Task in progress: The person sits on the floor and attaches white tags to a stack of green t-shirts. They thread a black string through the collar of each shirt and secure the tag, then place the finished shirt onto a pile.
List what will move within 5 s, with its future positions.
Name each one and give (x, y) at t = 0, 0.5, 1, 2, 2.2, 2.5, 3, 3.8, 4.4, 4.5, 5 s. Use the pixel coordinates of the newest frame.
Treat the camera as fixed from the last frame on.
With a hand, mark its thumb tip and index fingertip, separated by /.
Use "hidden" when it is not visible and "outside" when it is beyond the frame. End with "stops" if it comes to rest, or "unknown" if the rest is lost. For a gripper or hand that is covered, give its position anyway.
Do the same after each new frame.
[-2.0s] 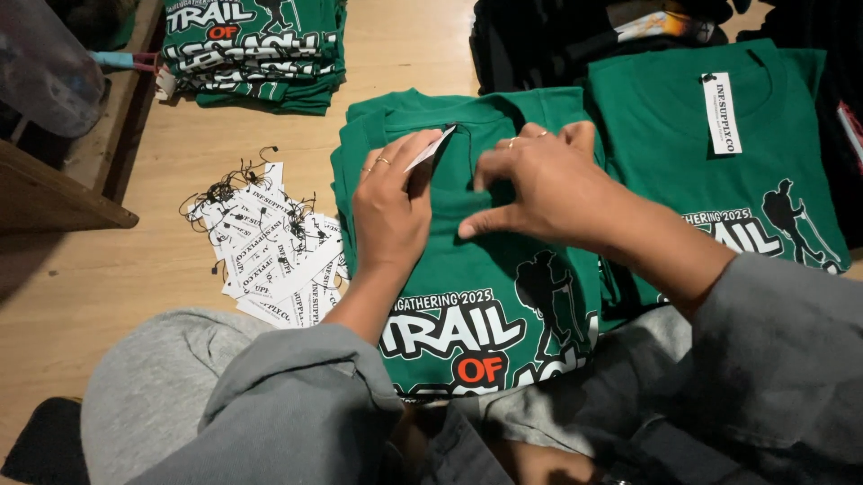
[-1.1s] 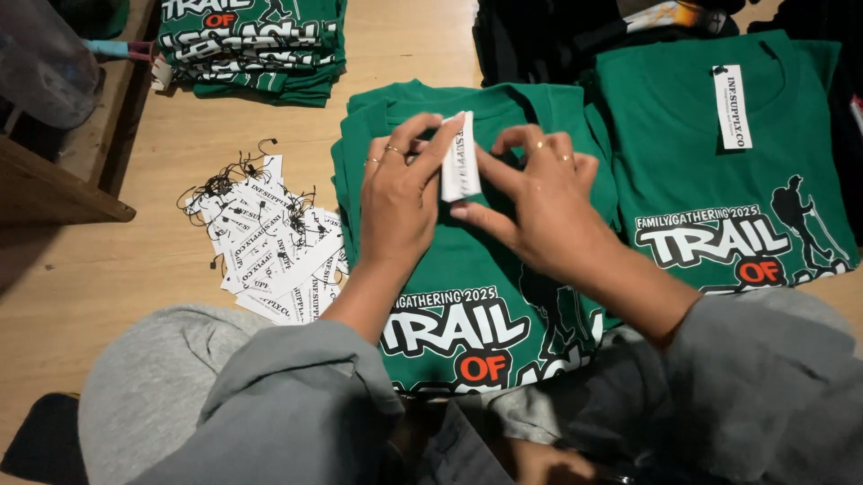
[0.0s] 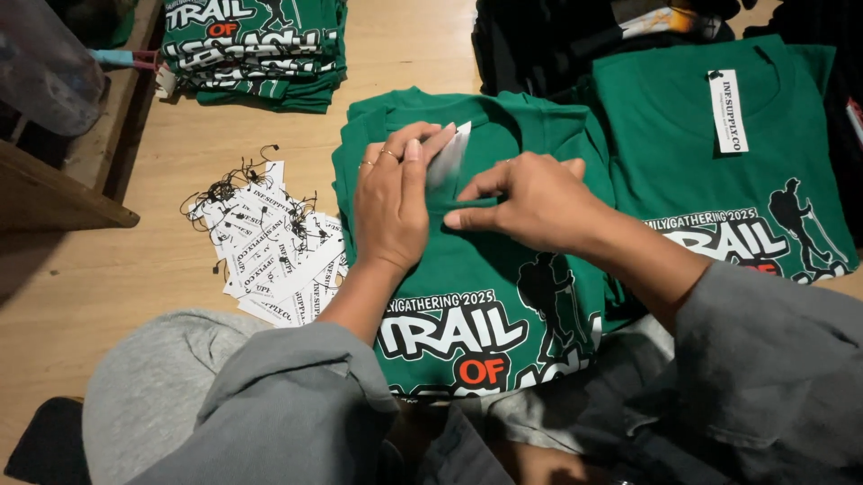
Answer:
white tag with black string: (449, 154) (462, 168) (464, 170) (466, 169) (468, 170) (475, 169) (477, 168) (459, 149) (453, 137) stops
left hand: (414, 152)/(457, 129) (458, 159)/(451, 131) (456, 160)/(455, 131) (454, 167)/(454, 127) (457, 167)/(455, 123) (464, 165)/(462, 123) (469, 162)/(478, 126) (469, 181)/(468, 131) (445, 155)/(467, 128) (446, 155)/(468, 129) (455, 160)/(464, 125)
right hand: (456, 223)/(465, 213) (454, 232)/(491, 199) (468, 253)/(494, 239) (535, 156)/(555, 117) (533, 107)/(534, 79) (500, 152)/(494, 107) (503, 152)/(496, 111) (491, 157)/(484, 114) (495, 184)/(484, 136) stops

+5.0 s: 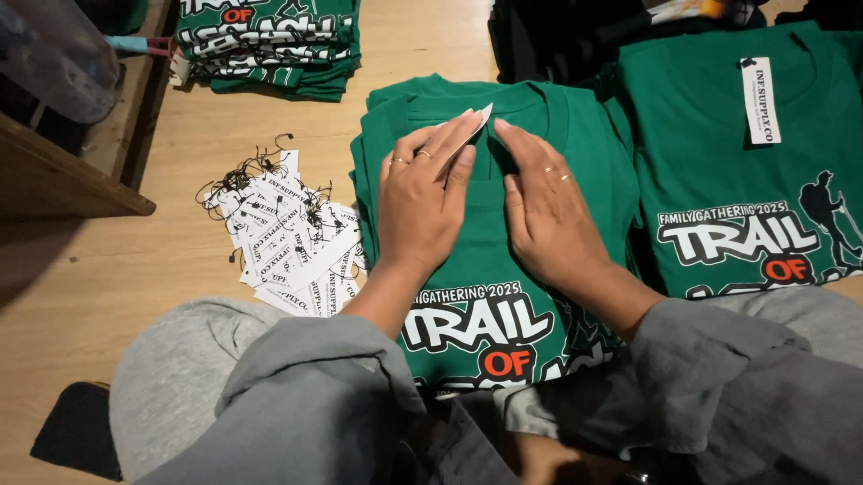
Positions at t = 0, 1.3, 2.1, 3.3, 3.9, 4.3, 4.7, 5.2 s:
white tag with black string: (473, 128) (474, 135) (475, 142) (488, 158) (491, 162) (488, 160) (481, 161) (479, 165)
left hand: (471, 152)/(480, 117) (477, 154)/(484, 118) (485, 156)/(488, 117) (483, 165)/(487, 121) (488, 172)/(485, 121) (482, 172)/(481, 121) (478, 172)/(449, 103) (424, 183)/(400, 139)
right hand: (515, 179)/(498, 130) (515, 183)/(481, 147) (515, 190)/(487, 162) (510, 183)/(500, 173) (507, 192)/(500, 172) (529, 162)/(553, 97) (531, 123)/(546, 79) (571, 223)/(597, 171)

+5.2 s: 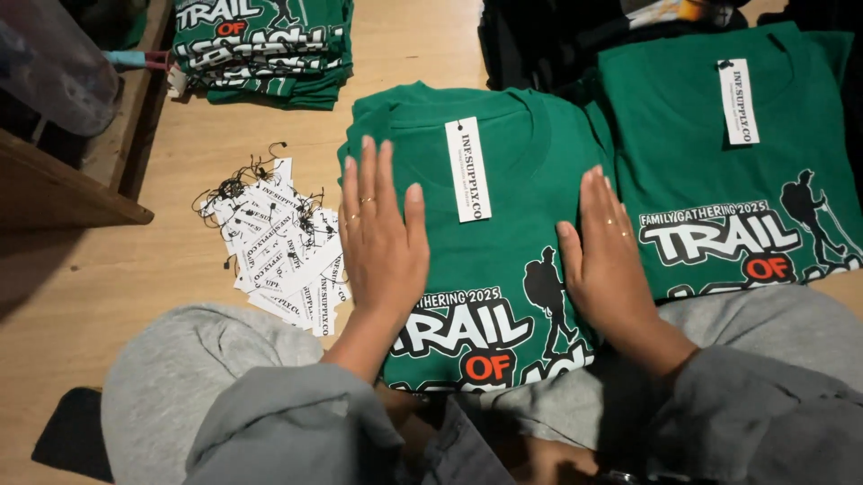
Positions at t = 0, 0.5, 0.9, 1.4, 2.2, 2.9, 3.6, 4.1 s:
white tag with black string: (468, 170) (476, 163) (474, 163) (472, 164) (451, 146) (476, 166) stops
left hand: (414, 189)/(389, 145) (486, 173)/(471, 132) (488, 177)/(468, 132) (479, 182)/(460, 135) (450, 173)/(448, 125) (519, 222)/(474, 135) (368, 154)/(340, 142) (377, 145)/(352, 136)
right hand: (561, 225)/(586, 173) (508, 157)/(497, 120) (497, 148)/(491, 137) (637, 103)/(614, 127) (528, 169)/(473, 139) (518, 193)/(519, 144) (551, 183)/(596, 146) (571, 179)/(575, 161)

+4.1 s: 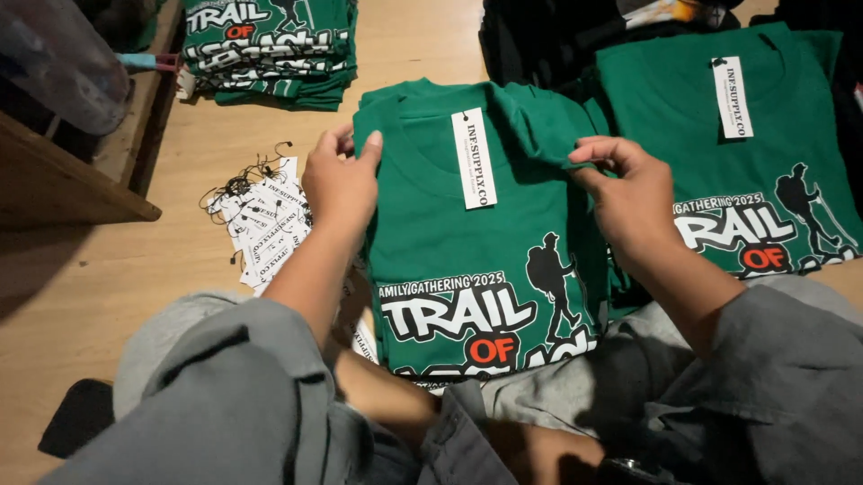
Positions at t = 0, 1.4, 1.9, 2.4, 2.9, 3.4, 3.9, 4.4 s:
green printed t-shirt: (480, 234) (478, 211) (487, 231) (491, 237) (492, 242) (611, 183) (743, 164) (720, 175)
white tag with black string: (473, 159) (462, 149) (466, 146) (473, 144) (473, 155) (598, 105) (751, 82) (713, 109)
left hand: (380, 142)/(355, 133) (361, 83)/(337, 54) (391, 190)/(393, 141) (395, 186)/(392, 128) (394, 198)/(392, 141) (529, 171)/(529, 94) (704, 166)/(665, 86) (712, 145)/(643, 76)
right hand: (571, 176)/(576, 157) (586, 85)/(606, 39) (577, 199)/(578, 145) (598, 196)/(596, 159) (597, 208)/(583, 166) (770, 157)/(747, 88) outside outside

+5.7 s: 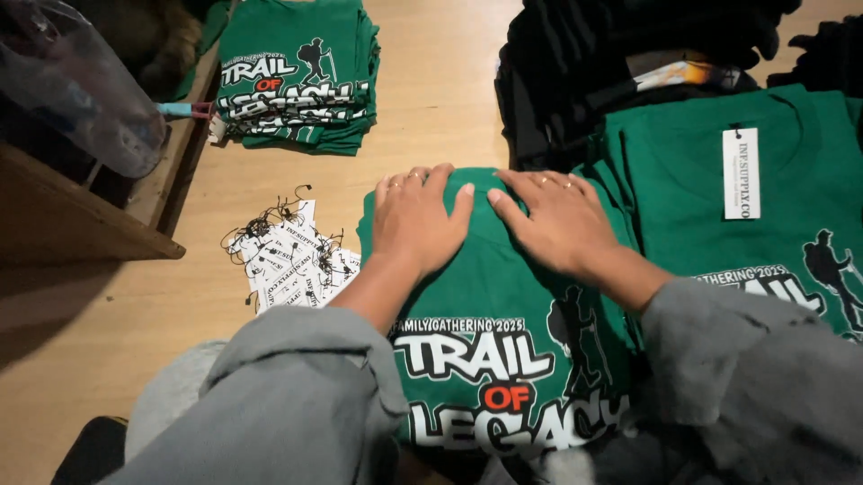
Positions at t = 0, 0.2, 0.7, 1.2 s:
green printed t-shirt: (496, 307) (495, 325) (506, 305) (508, 308)
left hand: (467, 189)/(448, 171) (470, 218)/(452, 187) (505, 232)/(500, 186) (506, 236)/(504, 192)
right hand: (492, 190)/(499, 176) (497, 219)/(504, 197) (514, 240)/(512, 189) (512, 243)/(507, 195)

